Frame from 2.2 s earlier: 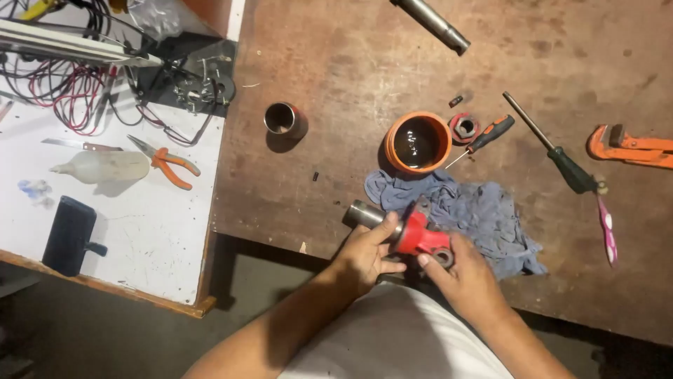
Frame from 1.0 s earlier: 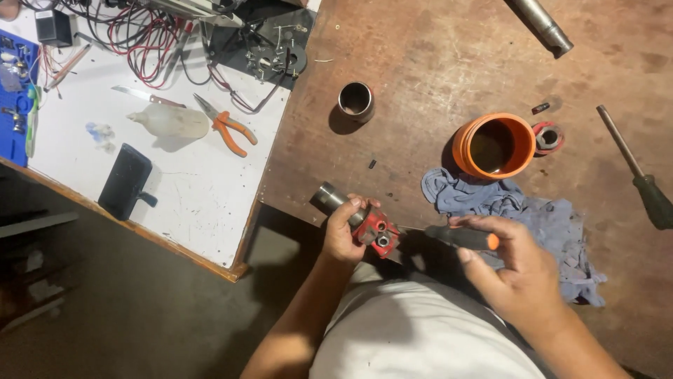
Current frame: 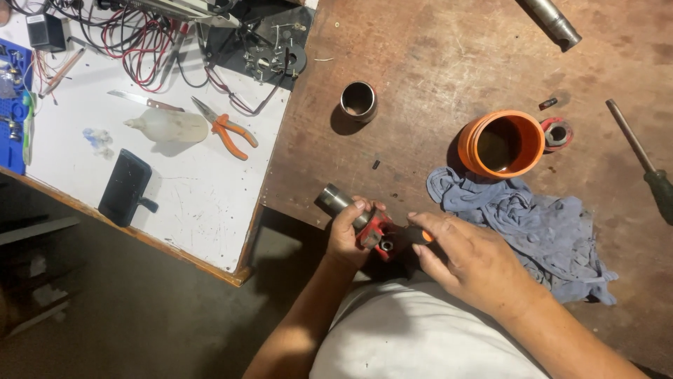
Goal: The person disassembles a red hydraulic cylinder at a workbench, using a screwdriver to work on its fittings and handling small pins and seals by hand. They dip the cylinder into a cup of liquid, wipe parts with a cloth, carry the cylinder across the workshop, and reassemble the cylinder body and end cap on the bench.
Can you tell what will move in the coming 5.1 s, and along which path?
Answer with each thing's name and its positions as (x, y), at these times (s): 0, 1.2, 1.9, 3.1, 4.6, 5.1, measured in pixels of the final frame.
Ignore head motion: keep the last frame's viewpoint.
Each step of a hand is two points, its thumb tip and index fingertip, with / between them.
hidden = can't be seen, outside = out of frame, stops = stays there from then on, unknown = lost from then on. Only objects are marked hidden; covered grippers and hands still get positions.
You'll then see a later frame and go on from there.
right hand: (418, 248)/(414, 218) (418, 257)/(417, 234) (413, 259)/(412, 239) (430, 260)/(432, 229) (437, 286)/(426, 243) (429, 274)/(428, 237)

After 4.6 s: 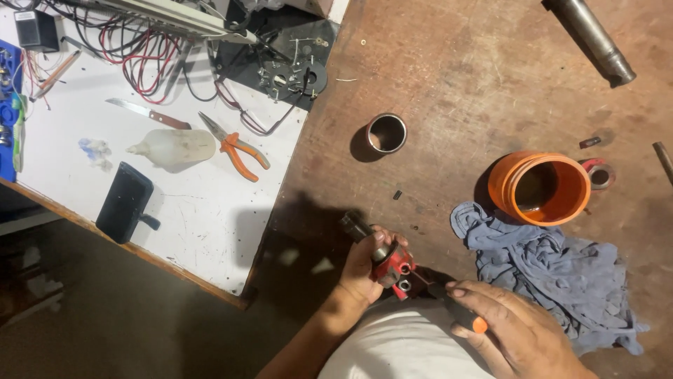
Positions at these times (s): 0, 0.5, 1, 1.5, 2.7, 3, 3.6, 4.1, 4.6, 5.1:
red hydraulic cylinder body with steel tube: (383, 257) (385, 254) (382, 253) (382, 253) (384, 254) (383, 256) (383, 255) (384, 254) (392, 248) (390, 231)
small black and orange screwdriver: (452, 304) (454, 297) (443, 285) (429, 283) (440, 277) (441, 280) (438, 283) (452, 285) (467, 213) (457, 216)
left hand: (383, 236)/(385, 246) (381, 227)/(388, 244) (378, 228)/(385, 242) (379, 226)/(386, 241) (382, 229)/(388, 243) (382, 228)/(388, 243) (382, 229)/(389, 241) (382, 228)/(388, 240) (403, 225)/(403, 245) (421, 206)/(412, 225)
right hand: (463, 333)/(452, 287) (457, 324)/(457, 284) (450, 310)/(443, 268) (435, 302)/(421, 270) (448, 299)/(447, 262) (447, 300)/(449, 265) (437, 306)/(448, 270) (454, 307)/(469, 271) (475, 247)/(470, 239) (423, 257)/(411, 234)

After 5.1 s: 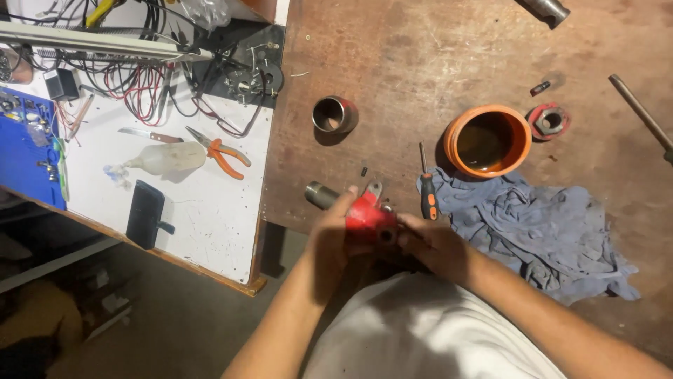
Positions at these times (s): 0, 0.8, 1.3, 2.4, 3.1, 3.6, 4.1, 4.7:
red hydraulic cylinder body with steel tube: (359, 214) (367, 217) (361, 242) (373, 250) (387, 253) (377, 276) (390, 225) (370, 244)
left hand: (376, 186)/(380, 206) (360, 195)/(378, 205) (354, 218)/(383, 220) (362, 230)/(377, 233) (379, 234)/(387, 241) (371, 266)/(366, 243) (362, 234)/(368, 251) (366, 234)/(375, 228)
right hand: (392, 234)/(383, 215) (400, 249)/(399, 232) (389, 276)/(394, 232) (409, 287)/(407, 262) (429, 284)/(423, 260) (385, 230)/(372, 243) (393, 190)/(393, 200) (384, 218)/(382, 226)

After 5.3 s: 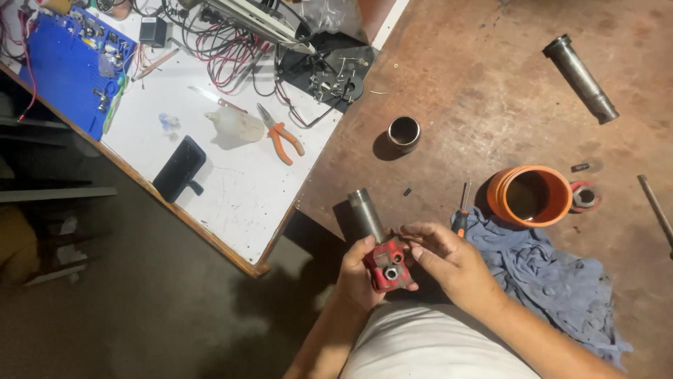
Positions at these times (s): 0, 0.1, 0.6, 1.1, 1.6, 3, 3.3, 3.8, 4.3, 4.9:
red hydraulic cylinder body with steel tube: (380, 247) (376, 245) (361, 226) (363, 218) (359, 210) stops
small black and orange screwdriver: (462, 216) (462, 216) (462, 216) (462, 216) (463, 215) (392, 233) (393, 235) (387, 237) stops
left hand: (374, 236)/(403, 243) (372, 236)/(392, 233) (356, 220)/(376, 218) (359, 211)/(379, 211) (356, 201)/(372, 202) (350, 203)/(370, 200) stops
right hand: (415, 252)/(404, 233) (401, 262)/(393, 234) (379, 241)/(374, 221) (386, 234)/(381, 211) (444, 245)/(450, 225) (388, 247)/(385, 228) (384, 248)/(387, 230) (380, 246)/(379, 229) stops

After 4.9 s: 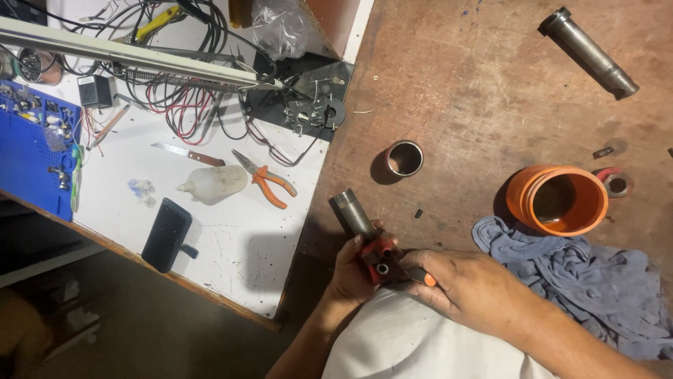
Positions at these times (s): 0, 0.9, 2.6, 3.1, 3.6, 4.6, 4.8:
red hydraulic cylinder body with steel tube: (370, 241) (369, 241) hidden hidden (341, 217) (375, 237) (375, 236)
small black and orange screwdriver: (413, 272) (422, 277) hidden hidden (435, 233) stops
thin steel pick tool: hidden hidden hidden hidden outside (364, 327) (328, 373)
right hand: (409, 293)/(407, 264) (417, 299)/(413, 267) outside unknown

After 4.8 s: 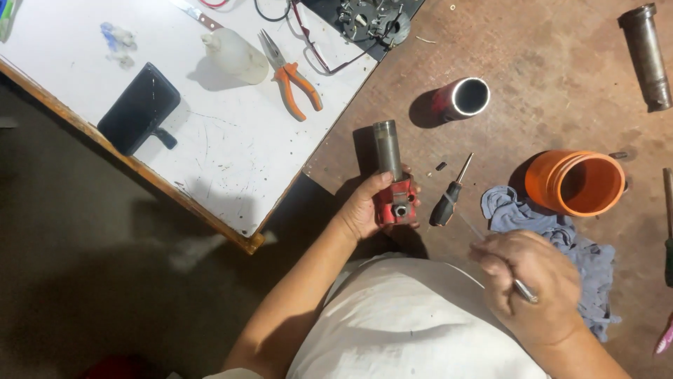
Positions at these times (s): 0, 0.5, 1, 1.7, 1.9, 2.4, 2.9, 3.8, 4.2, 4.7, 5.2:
thin steel pick tool: (492, 249) (486, 249) (478, 245) (490, 237) (497, 236) (497, 221) (473, 194) (512, 206) (514, 195) (505, 194) (487, 199)
right hand: (492, 258)/(477, 254) (504, 261)/(488, 266) (491, 244)/(471, 255) (493, 253)/(474, 257) (489, 258)/(473, 263) (488, 244)/(470, 250) (448, 214)/(451, 220) (498, 214)/(482, 235) (519, 194)/(502, 217) (509, 195)/(486, 211) (436, 220)/(438, 222)

